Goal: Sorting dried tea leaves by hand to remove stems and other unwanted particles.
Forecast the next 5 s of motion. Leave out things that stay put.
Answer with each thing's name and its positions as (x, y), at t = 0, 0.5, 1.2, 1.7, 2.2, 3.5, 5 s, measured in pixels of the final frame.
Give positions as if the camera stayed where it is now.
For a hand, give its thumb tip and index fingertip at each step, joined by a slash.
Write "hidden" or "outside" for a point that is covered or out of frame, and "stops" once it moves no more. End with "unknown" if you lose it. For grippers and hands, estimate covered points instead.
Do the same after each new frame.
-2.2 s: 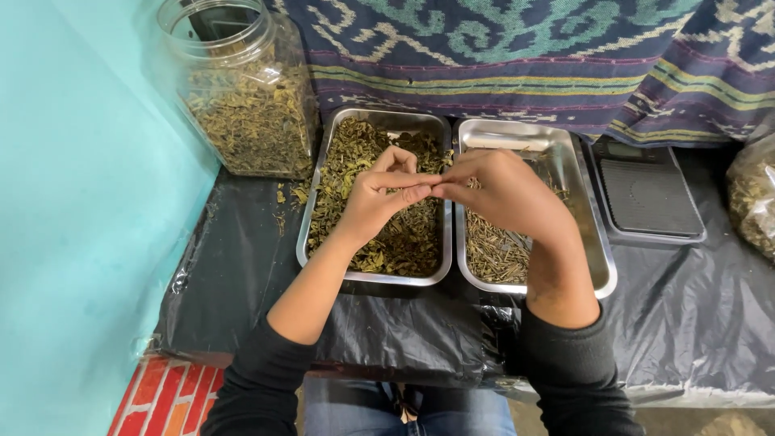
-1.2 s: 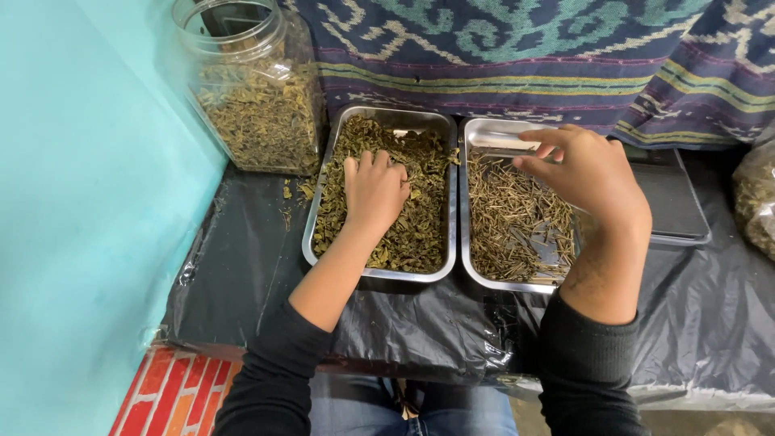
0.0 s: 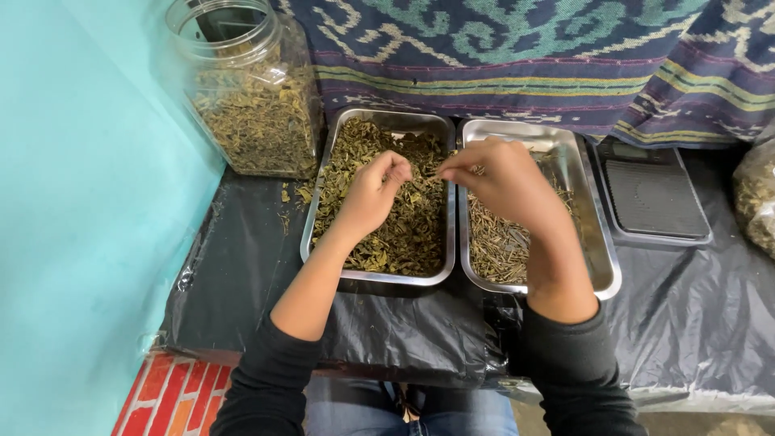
left hand: (409, 161)/(410, 180) (394, 172)/(399, 174) (413, 207)/(410, 203) (409, 194)/(414, 198) (431, 193)/(426, 179) (410, 220)/(409, 213) (420, 184)/(420, 180)
right hand: (443, 178)/(439, 176) (524, 164)/(532, 151) (515, 160)/(522, 152) (511, 160)/(517, 152) (434, 197)/(437, 196) (508, 172)/(517, 151) (426, 191)/(430, 193)

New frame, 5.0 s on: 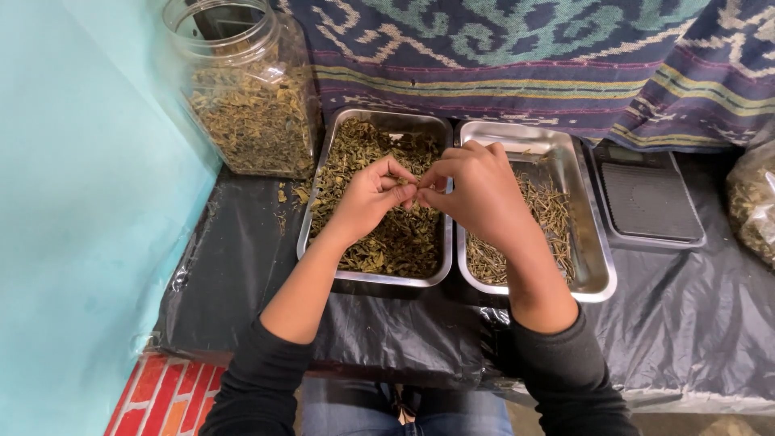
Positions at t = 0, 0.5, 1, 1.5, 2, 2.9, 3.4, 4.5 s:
left hand: (416, 186)/(416, 181) (375, 170)/(394, 160) (362, 175)/(379, 159) (374, 176)/(376, 176) (403, 187)/(405, 165) (396, 218)/(401, 212) (400, 225)/(393, 225) (403, 229)/(403, 227)
right hand: (423, 193)/(426, 195) (484, 181)/(489, 178) (538, 171)/(534, 144) (524, 172)/(523, 146) (447, 184)/(442, 170) (452, 200)/(447, 182) (451, 200)/(448, 174) (449, 199)/(447, 174)

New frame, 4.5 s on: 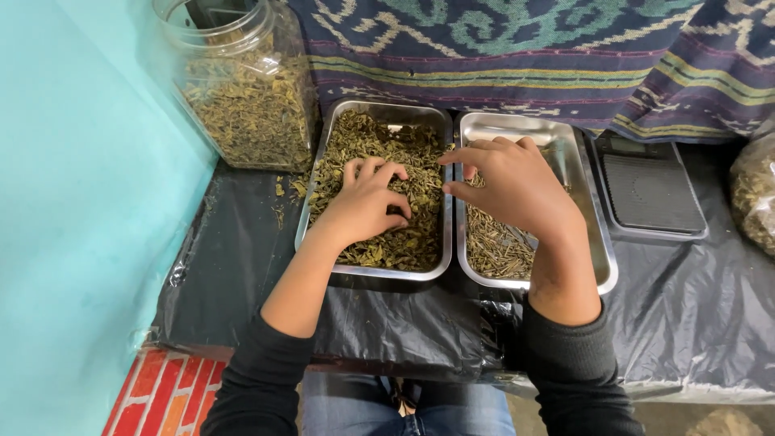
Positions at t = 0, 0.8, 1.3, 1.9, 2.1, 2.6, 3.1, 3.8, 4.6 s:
dried tea stem: hidden hidden hidden hidden hidden (414, 192) (456, 186) hidden hidden
left hand: (404, 222)/(404, 221) (388, 221)/(395, 224) (389, 229)/(388, 230) (399, 217)/(391, 219) (408, 210)/(400, 212) (414, 199)/(407, 197) (390, 188)/(391, 186) (390, 183)/(392, 173) (415, 182)/(407, 156)
right hand: (450, 192)/(448, 167) (450, 190)/(448, 166) (449, 191)/(448, 167) (452, 191)/(451, 166) (446, 189)/(448, 170) (420, 195)/(423, 195) (465, 182)/(453, 189) (533, 125)/(551, 149) (422, 189)/(416, 178)

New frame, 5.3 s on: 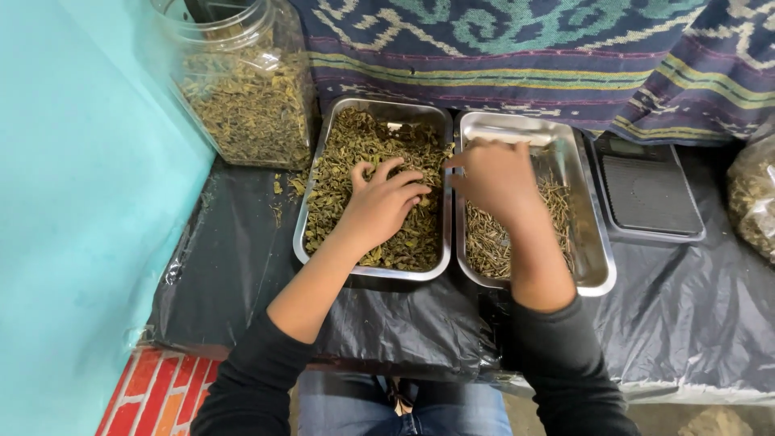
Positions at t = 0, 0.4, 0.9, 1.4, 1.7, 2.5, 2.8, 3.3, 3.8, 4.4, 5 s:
left hand: (415, 196)/(423, 194) (401, 199)/(406, 204) (402, 198)/(409, 205) (402, 180)/(411, 181) (419, 176)/(415, 176) (352, 150)/(362, 145) (393, 226)/(396, 230) (400, 230)/(395, 233) (411, 199)/(401, 196) (324, 172)/(347, 168) (391, 194)/(415, 177)
right hand: (447, 182)/(446, 172) (436, 186)/(439, 179) (426, 182)/(423, 182) (423, 195)/(416, 188) (425, 184)/(416, 191) (528, 171)/(519, 177) (526, 157)/(527, 139) (519, 155)/(520, 136) (411, 203)/(411, 199) (529, 166)/(517, 144) (512, 167)/(509, 139)

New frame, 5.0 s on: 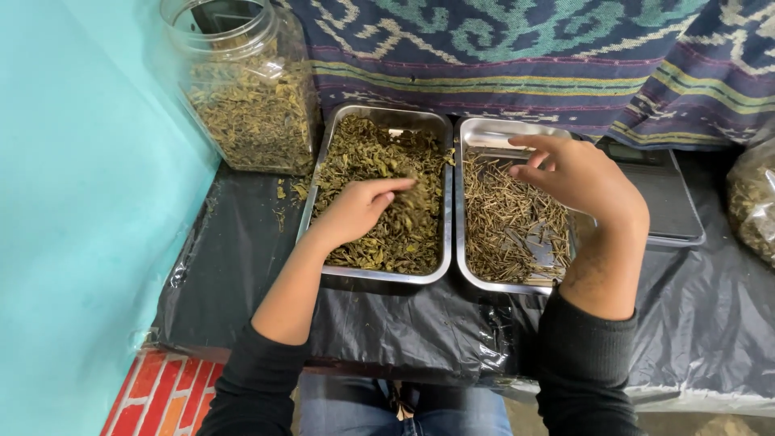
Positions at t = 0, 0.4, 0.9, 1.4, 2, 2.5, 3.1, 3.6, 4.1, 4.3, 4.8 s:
left hand: (391, 199)/(415, 182) (353, 175)/(370, 168) (381, 210)/(386, 191) (371, 203)/(368, 199) (394, 201)/(390, 200) (399, 199)/(391, 200) (355, 200)/(356, 197) (374, 189)/(372, 193) (411, 202)/(399, 198) (409, 203)/(398, 197) (383, 191)/(378, 192)
right hand: (510, 172)/(507, 144) (515, 172)/(509, 144) (516, 172)/(511, 142) (511, 173)/(507, 143) (425, 184)/(423, 175) (401, 201)/(406, 196) (511, 162)/(513, 142) (532, 154)/(533, 127) (414, 198)/(411, 193) (406, 205)/(403, 201) (511, 162)/(515, 141)

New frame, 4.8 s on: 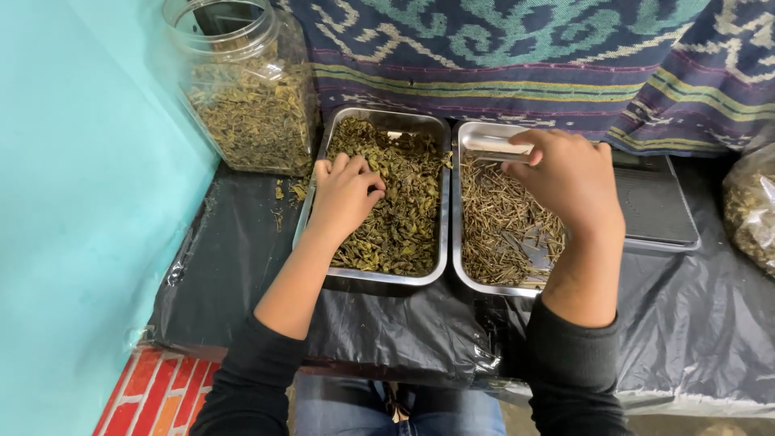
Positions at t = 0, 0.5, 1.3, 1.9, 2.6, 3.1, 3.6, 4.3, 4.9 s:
left hand: (382, 192)/(376, 193) (375, 195)/(378, 186) (349, 188)/(353, 180) (379, 211)/(377, 218) (414, 218)/(414, 219) (402, 210)/(398, 208) (409, 199)/(412, 199) (402, 190)/(406, 195) (404, 188)/(405, 185)
right hand: (508, 166)/(513, 145) (509, 162)/(510, 144) (510, 157)/(512, 143) (508, 158)/(509, 143) (408, 211)/(406, 209) (483, 184)/(490, 162) (411, 208)/(409, 197) (413, 208)/(414, 206) (409, 192)/(408, 191)

